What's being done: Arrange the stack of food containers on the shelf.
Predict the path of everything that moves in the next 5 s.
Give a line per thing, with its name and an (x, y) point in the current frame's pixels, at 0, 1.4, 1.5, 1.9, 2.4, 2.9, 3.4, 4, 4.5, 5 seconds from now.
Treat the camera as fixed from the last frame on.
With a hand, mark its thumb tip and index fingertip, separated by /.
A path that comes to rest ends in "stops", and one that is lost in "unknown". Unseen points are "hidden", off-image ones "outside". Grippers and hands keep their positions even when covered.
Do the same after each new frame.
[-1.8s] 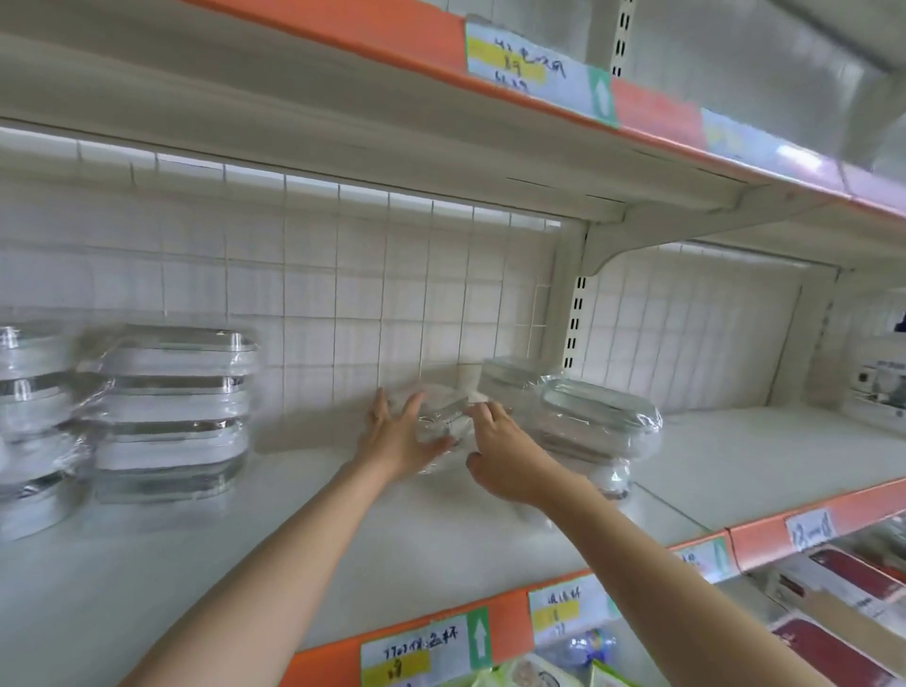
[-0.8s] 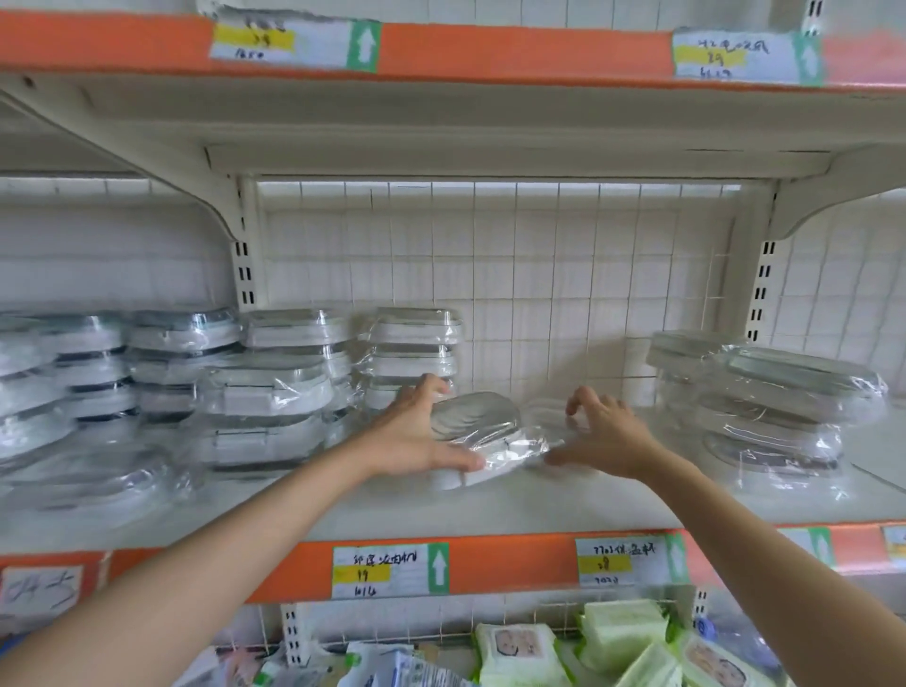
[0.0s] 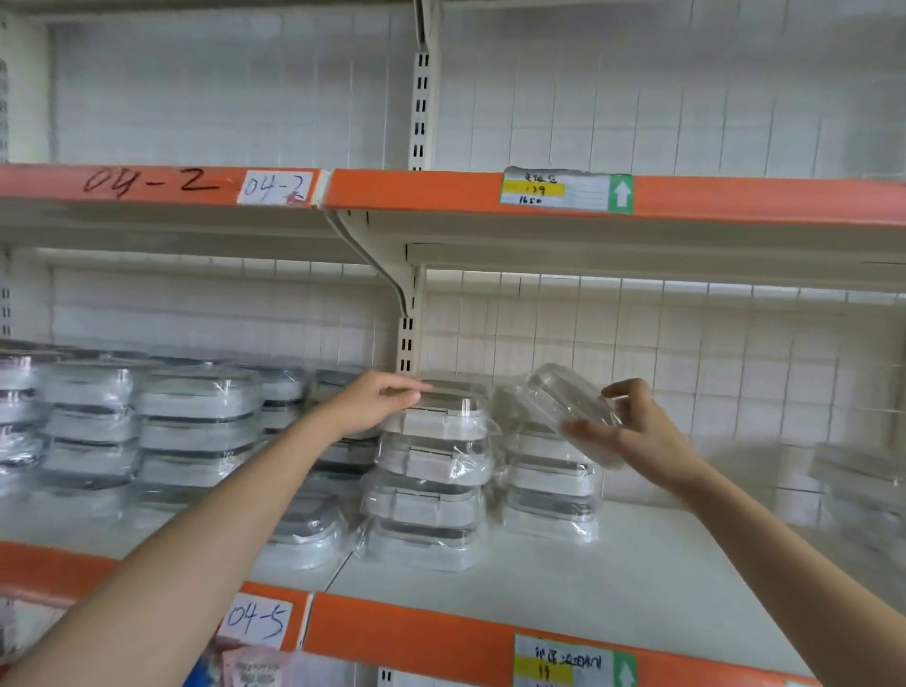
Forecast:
wrapped clear food container: (569, 411) (308, 474) (312, 472) (309, 479) stops
wrapped clear food container: outside outside outside outside outside outside (875, 512) (675, 456) (455, 391) (158, 441)
wrapped clear food container: outside outside outside outside outside outside outside (764, 539) (584, 427) (346, 403)
left hand: (421, 397)/(436, 387) (283, 520)/(282, 462) (287, 508)/(286, 464) (410, 424)/(408, 415) (809, 509)/(791, 490) outside (902, 564)/(790, 441) (706, 492)/(659, 405) (469, 421)/(440, 346) (169, 470)/(157, 394)
right hand: (566, 425)/(597, 393) (296, 453)/(300, 420) (319, 441)/(315, 405) (473, 451)/(465, 416) (874, 515)/(850, 472) outside (892, 546)/(856, 473) (748, 560)/(748, 483) (575, 452)/(593, 390) (325, 439)/(342, 361)

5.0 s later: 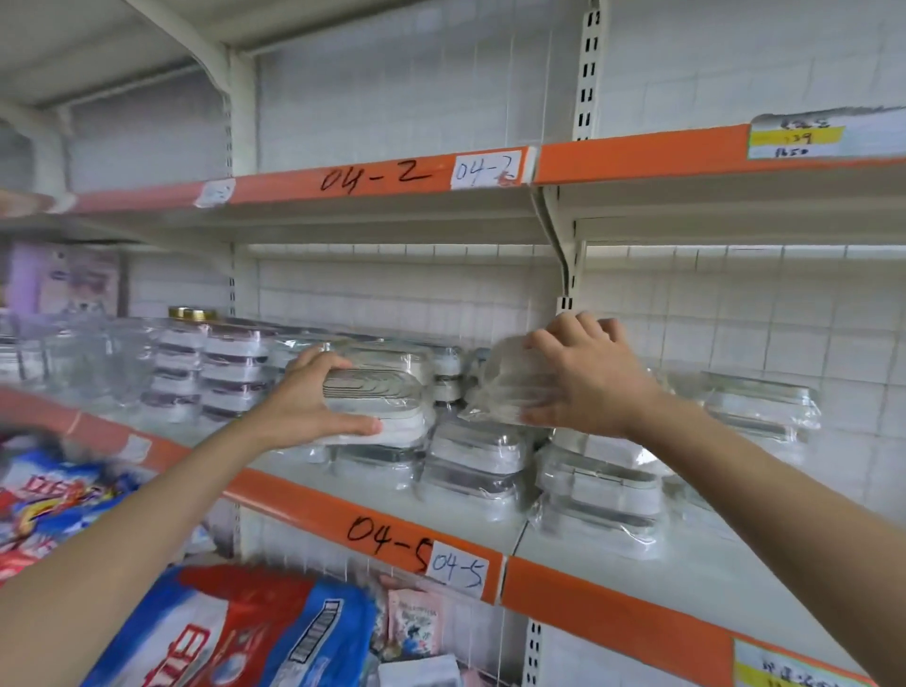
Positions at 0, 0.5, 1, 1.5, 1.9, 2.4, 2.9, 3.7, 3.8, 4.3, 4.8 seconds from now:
wrapped clear food container: (371, 404) (342, 418) (524, 397) (841, 553) (795, 569) stops
wrapped clear food container: (517, 380) (468, 406) (470, 410) stops
wrapped clear food container: outside outside outside outside outside outside outside (786, 428) (762, 416) (496, 358) (485, 378)
wrapped clear food container: outside outside outside outside outside outside outside (818, 508) (790, 525) (787, 516) (787, 516)
left hand: (382, 429)/(361, 364) (350, 444)/(341, 377) (537, 421)/(510, 352) (882, 597)/(808, 492) outside outside outside (869, 479)/(806, 380) (843, 463)/(786, 369) (513, 386)/(506, 323) (476, 374)/(494, 351)
right hand: (513, 413)/(523, 338) (443, 409)/(463, 360) (618, 349)/(585, 337) outside outside outside outside (848, 542)/(835, 473) (816, 552)/(787, 484) (700, 381)/(686, 357) (612, 387)/(608, 362)

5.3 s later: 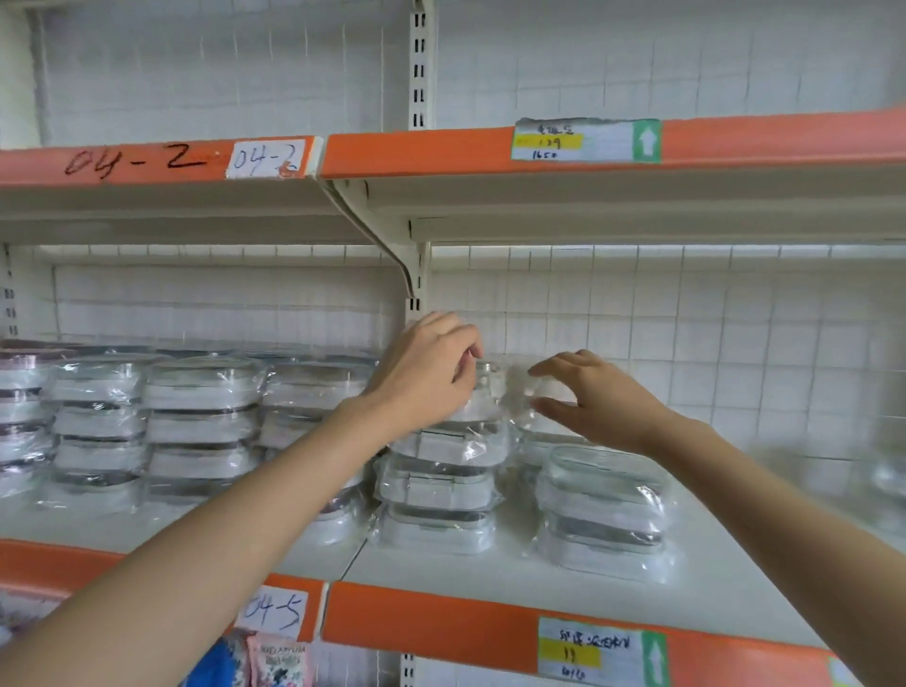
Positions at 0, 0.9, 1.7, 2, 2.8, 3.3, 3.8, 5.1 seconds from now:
wrapped clear food container: hidden outside (895, 502) (888, 546) (687, 424) (621, 459) (621, 459) (638, 440)
wrapped clear food container: outside outside hidden hidden (871, 558) (675, 390) (619, 406) (801, 497)
left hand: (471, 352)/(482, 353) (850, 501)/(840, 482) (869, 532)/(825, 469) (876, 595)/(849, 512) (687, 442)/(662, 393) (600, 427)/(582, 384) (561, 423)/(554, 412) (675, 482)/(590, 404)
right hand: (527, 395)/(523, 361) outside outside/(878, 480) outside/(870, 476) (835, 568)/(828, 520) (654, 404)/(663, 349) (611, 419)/(609, 360) (757, 537)/(818, 480)

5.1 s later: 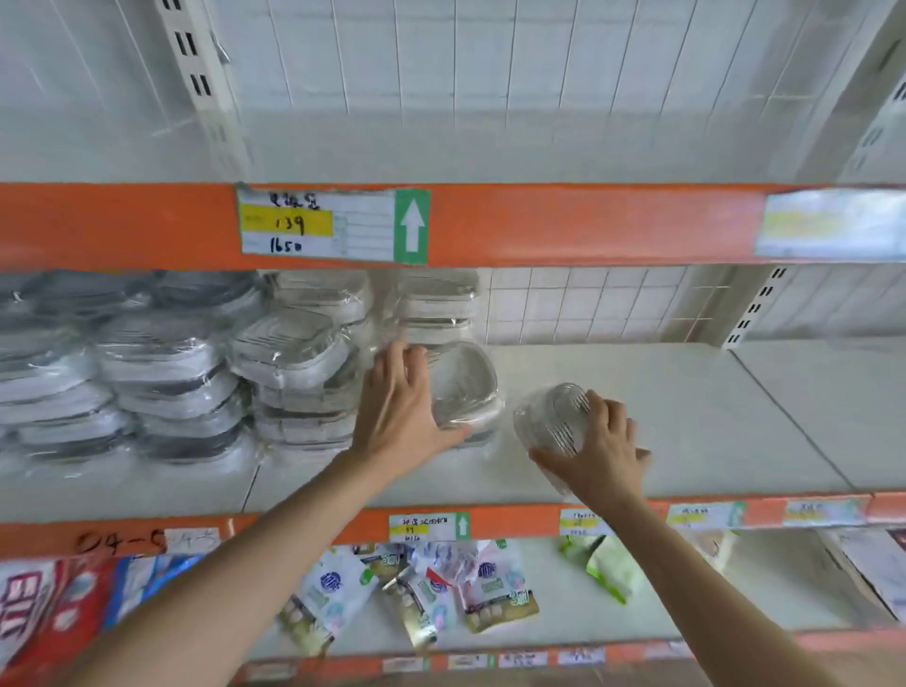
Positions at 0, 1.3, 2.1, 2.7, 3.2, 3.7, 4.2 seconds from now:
wrapped clear food container: (456, 385) hidden (376, 103) (370, 80) (376, 92) (370, 91) (354, 116)
wrapped clear food container: (559, 429) (219, 312) (514, 122) (516, 130) (519, 138) (521, 64) (347, 72)

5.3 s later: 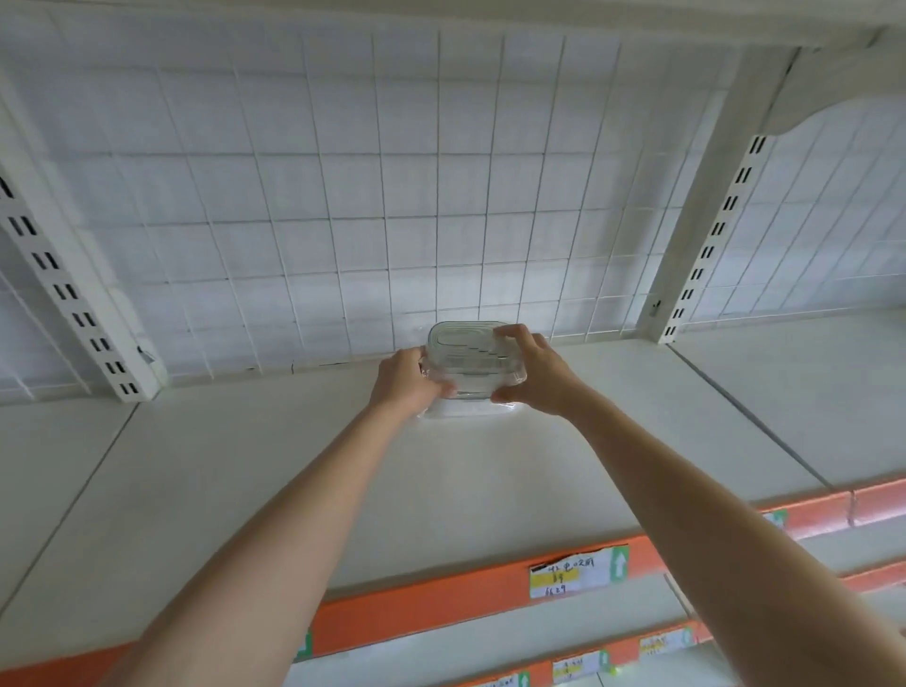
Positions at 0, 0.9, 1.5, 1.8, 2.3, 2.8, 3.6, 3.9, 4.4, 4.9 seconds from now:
wrapped clear food container: hidden hidden (380, 607) (380, 607) (380, 607) (380, 607) (388, 614) outside outside (352, 512)
wrapped clear food container: hidden hidden (372, 587) (372, 587) (372, 587) (360, 597) (472, 634) outside outside (502, 472)
wrapped clear food container: (470, 397) (489, 380) stops
wrapped clear food container: (474, 356) (488, 342) (492, 352) stops
left hand: (456, 390)/(440, 363) (469, 377)/(450, 372) (328, 472)/(318, 461) outside/(130, 685) outside outside/(282, 682) (385, 653)/(376, 577) outside/(351, 662) outside (364, 553)/(335, 460)
right hand: (493, 398)/(495, 333) (508, 380)/(508, 320) (383, 467)/(370, 427) outside/(196, 624) outside (352, 656)/(370, 574) outside/(490, 611) outside/(493, 670) outside (523, 529)/(521, 423)

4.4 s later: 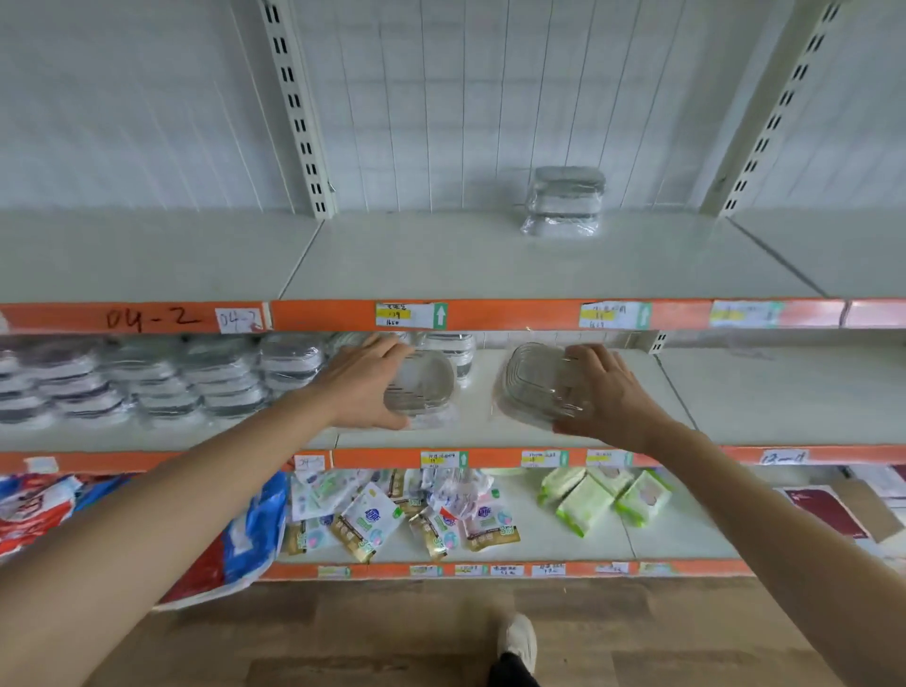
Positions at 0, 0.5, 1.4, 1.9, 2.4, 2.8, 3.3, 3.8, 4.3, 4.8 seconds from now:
wrapped clear food container: (418, 385) (467, 262) (474, 152) (579, 113) (580, 126) stops
wrapped clear food container: (545, 384) (566, 257) (572, 148) (576, 159) stops
left hand: (414, 420)/(415, 342) (474, 279)/(458, 231) (478, 175)/(464, 136) (578, 131)/(574, 93) (569, 151)/(537, 115) (567, 154)/(543, 136) (537, 153)/(521, 149) (449, 232)/(443, 234) (363, 360)/(361, 354) (343, 422)/(337, 395)
right hand: (550, 429)/(566, 350) (577, 283)/(585, 224) (575, 170)/(587, 115) (587, 163)/(620, 98) (593, 163)/(604, 105) (593, 166)/(603, 110) (585, 141)/(588, 95) (503, 229)/(490, 206) (444, 359)/(433, 336) (416, 428)/(416, 391)

